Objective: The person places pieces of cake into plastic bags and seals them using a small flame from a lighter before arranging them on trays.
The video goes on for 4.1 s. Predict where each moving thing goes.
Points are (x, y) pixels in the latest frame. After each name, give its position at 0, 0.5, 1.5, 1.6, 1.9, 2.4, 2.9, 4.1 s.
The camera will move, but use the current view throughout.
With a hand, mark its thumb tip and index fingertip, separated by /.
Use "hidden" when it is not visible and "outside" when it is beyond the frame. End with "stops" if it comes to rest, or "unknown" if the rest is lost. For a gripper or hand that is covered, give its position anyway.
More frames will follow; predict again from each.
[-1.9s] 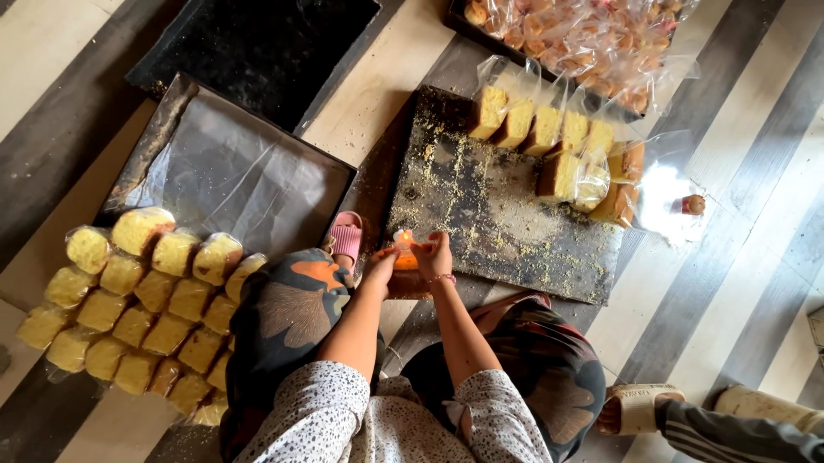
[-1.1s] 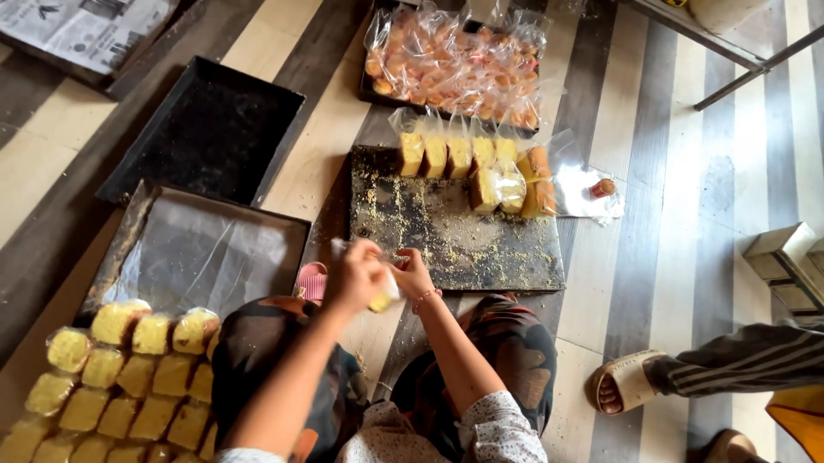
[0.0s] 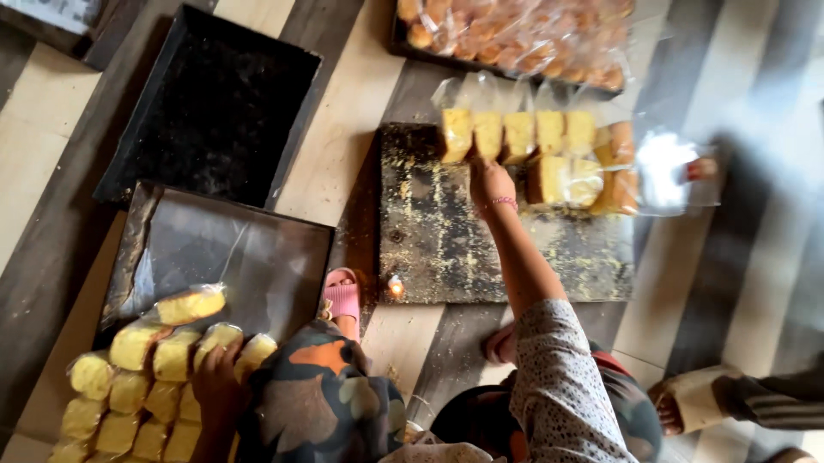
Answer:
bagged yellow cake slice: (456, 134) (456, 134) (468, 225) (470, 248) (469, 313) (463, 329) (458, 366) (446, 340)
left hand: (257, 363)/(240, 341) (477, 345)/(463, 338) (469, 298)/(449, 249) (476, 310)/(450, 252) (454, 313)/(446, 310) (435, 326)/(454, 323) (510, 448)/(489, 416) (427, 334)/(431, 331)
right hand: (474, 165)/(476, 171) (476, 187)/(484, 164) (471, 232)/(476, 236) (471, 256)/(475, 253) (486, 342)/(487, 313) (514, 320)/(488, 327) (470, 333)/(463, 327) (424, 311)/(429, 306)

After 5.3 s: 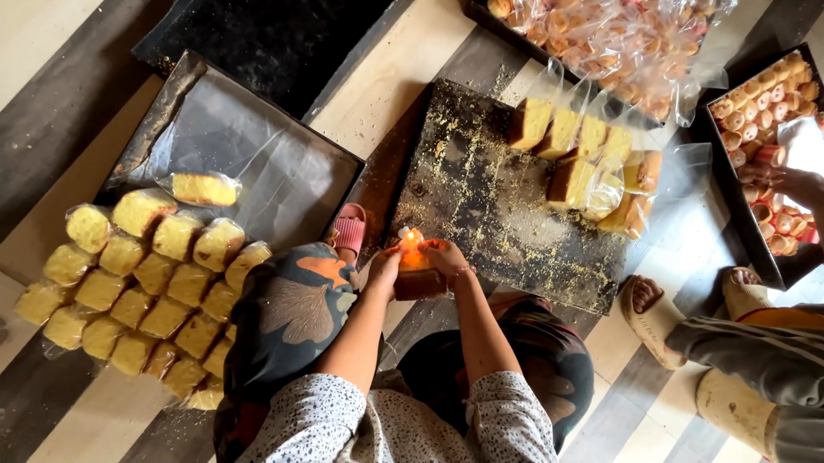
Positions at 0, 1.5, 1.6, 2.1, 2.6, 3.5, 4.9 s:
bagged yellow cake slice: (418, 274) (458, 309) (460, 310) (326, 221) (259, 210) (261, 184) (261, 184)
bagged brown-crusted cake slice: (603, 193) (603, 193) (603, 193) (603, 193) (603, 193) (603, 193) (455, 307)
left hand: (401, 247)/(406, 249) (468, 337)/(457, 340) (472, 344)/(456, 349) (309, 206)/(299, 204) (267, 211)/(256, 204) (483, 265)/(486, 249) (490, 306)/(482, 293)
right hand: (419, 245)/(418, 251) (477, 301)/(489, 298) (485, 294)/(489, 294) (531, 299)/(515, 301) (503, 287)/(490, 287) (524, 261)/(522, 256) (510, 307)/(524, 288)

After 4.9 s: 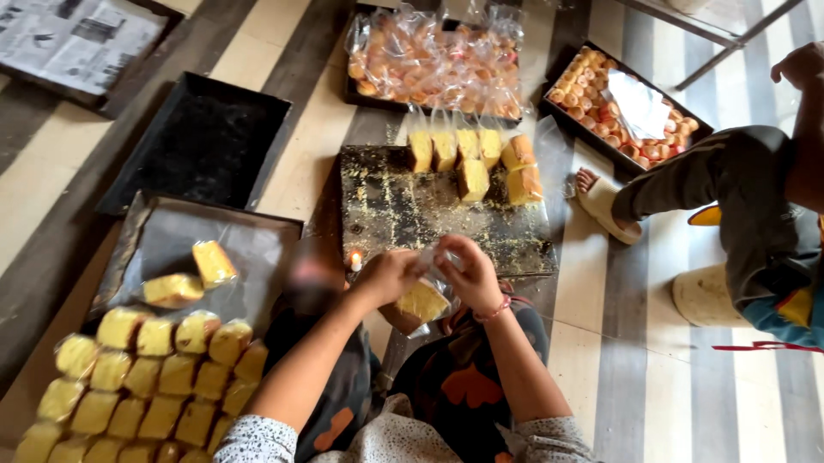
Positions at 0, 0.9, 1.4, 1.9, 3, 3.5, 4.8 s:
bagged brown-crusted cake slice: (418, 304) (413, 300) (399, 298) (408, 303) (395, 302) (392, 302) (372, 281)
left hand: (426, 271)/(419, 268) (415, 278)/(424, 267) (405, 257)/(408, 259) (412, 285)/(411, 275) (381, 282)/(379, 285) (371, 285)/(372, 292) (382, 283)/(377, 288)
right hand: (439, 262)/(441, 242) (414, 274)/(413, 269) (405, 288)/(401, 281) (410, 275)/(404, 272) (391, 274)/(390, 276) (384, 274)/(386, 273) (395, 272)/(415, 253)

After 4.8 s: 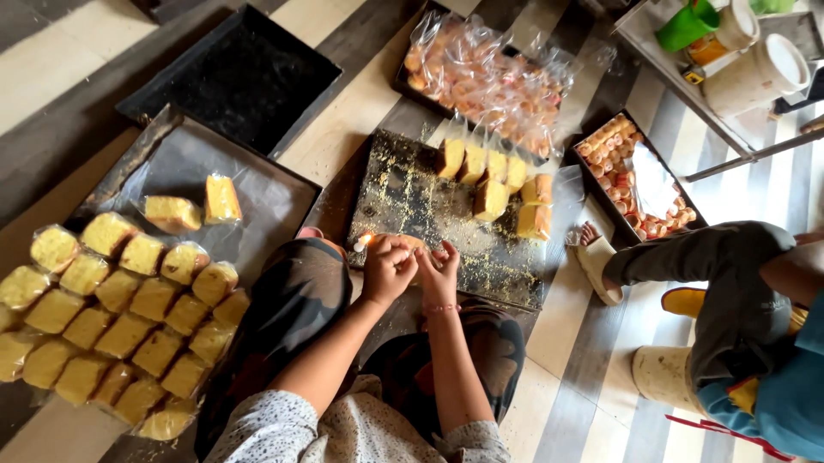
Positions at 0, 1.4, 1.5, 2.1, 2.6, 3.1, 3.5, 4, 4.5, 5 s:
bagged brown-crusted cake slice: (400, 250) (274, 238) stops
bagged yellow cake slice: (489, 199) (489, 199) (489, 199) (489, 199) (489, 199) (507, 208) (503, 205) (499, 213) (469, 229) (434, 289)
left hand: (411, 254)/(405, 258) (348, 207)/(345, 195) (400, 204)/(399, 192) (444, 232)/(445, 227) (454, 263)/(457, 255) (451, 262)/(457, 251) (453, 271)/(457, 253) (459, 259)/(462, 245) (468, 233)/(471, 223) (439, 249)/(447, 258)
right hand: (420, 250)/(442, 240) (506, 248)/(501, 244) (498, 246)/(493, 240) (487, 260)/(492, 255) (505, 228)/(511, 212) (510, 228)/(506, 226) (504, 242)/(514, 228) (506, 215)/(506, 227) (476, 237)/(471, 246) (456, 269)/(447, 268)

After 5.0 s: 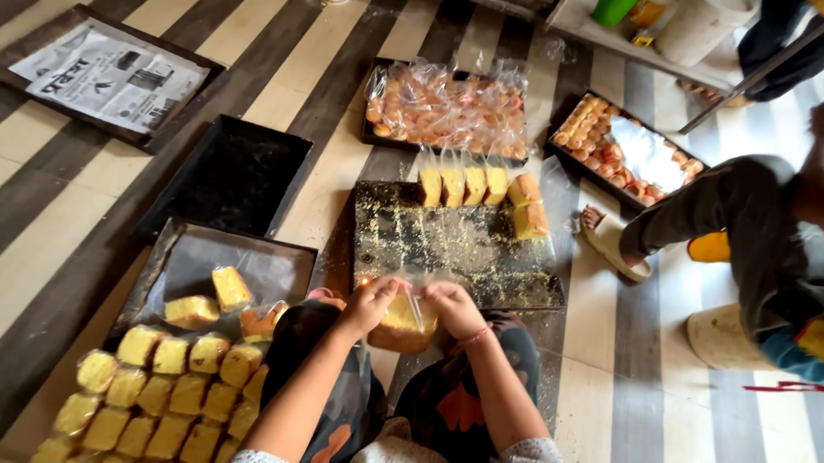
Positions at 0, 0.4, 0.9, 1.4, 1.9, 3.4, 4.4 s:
bagged yellow cake slice: (403, 323) (407, 335) (392, 332) (397, 338) (403, 329) (387, 334) (373, 318)
left hand: (395, 284)/(408, 289) (410, 316)/(417, 315) (404, 292)/(408, 303) (407, 298)/(402, 293) (407, 305)/(408, 302) (374, 318)/(379, 315) (359, 310)/(365, 316)
right hand: (423, 296)/(416, 297) (413, 294)/(411, 300) (412, 311)/(404, 307) (405, 320)/(401, 320) (413, 297)/(408, 296) (388, 300)/(391, 302) (375, 299)/(382, 302)

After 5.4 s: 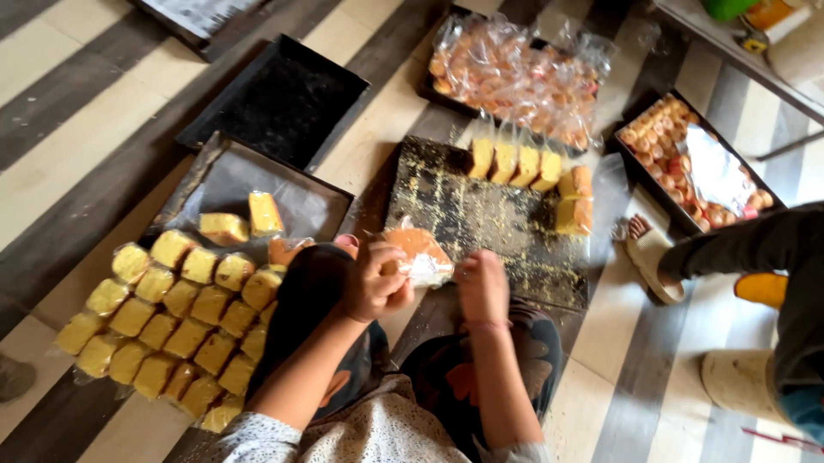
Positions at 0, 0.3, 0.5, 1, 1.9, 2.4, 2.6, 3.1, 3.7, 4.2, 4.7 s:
bagged yellow cake slice: (415, 256) (308, 241) (285, 250) (247, 228) (237, 238) stops
bagged yellow cake slice: (480, 159) (480, 159) (480, 159) (480, 159) (480, 159) (480, 159) (480, 159) (480, 159) (467, 166) (461, 224) (442, 265)
left hand: (410, 280)/(392, 285) (303, 240)/(296, 247) (285, 233)/(280, 236) (264, 231)/(254, 218) (299, 189)/(303, 186) (433, 252)/(442, 236) (441, 252)/(449, 234) (455, 228)/(459, 213) (457, 204)/(457, 197) (470, 198)/(463, 209) (443, 231)/(450, 238)
right hand: (485, 253)/(479, 255) (555, 296)/(544, 297) (571, 284)/(556, 287) (554, 263)/(539, 265) (526, 271)/(513, 269) (530, 288)/(515, 287) (515, 284)/(503, 285) (477, 194)/(479, 188) (494, 157)/(497, 168) (493, 202)/(486, 201) (473, 240)/(462, 239)

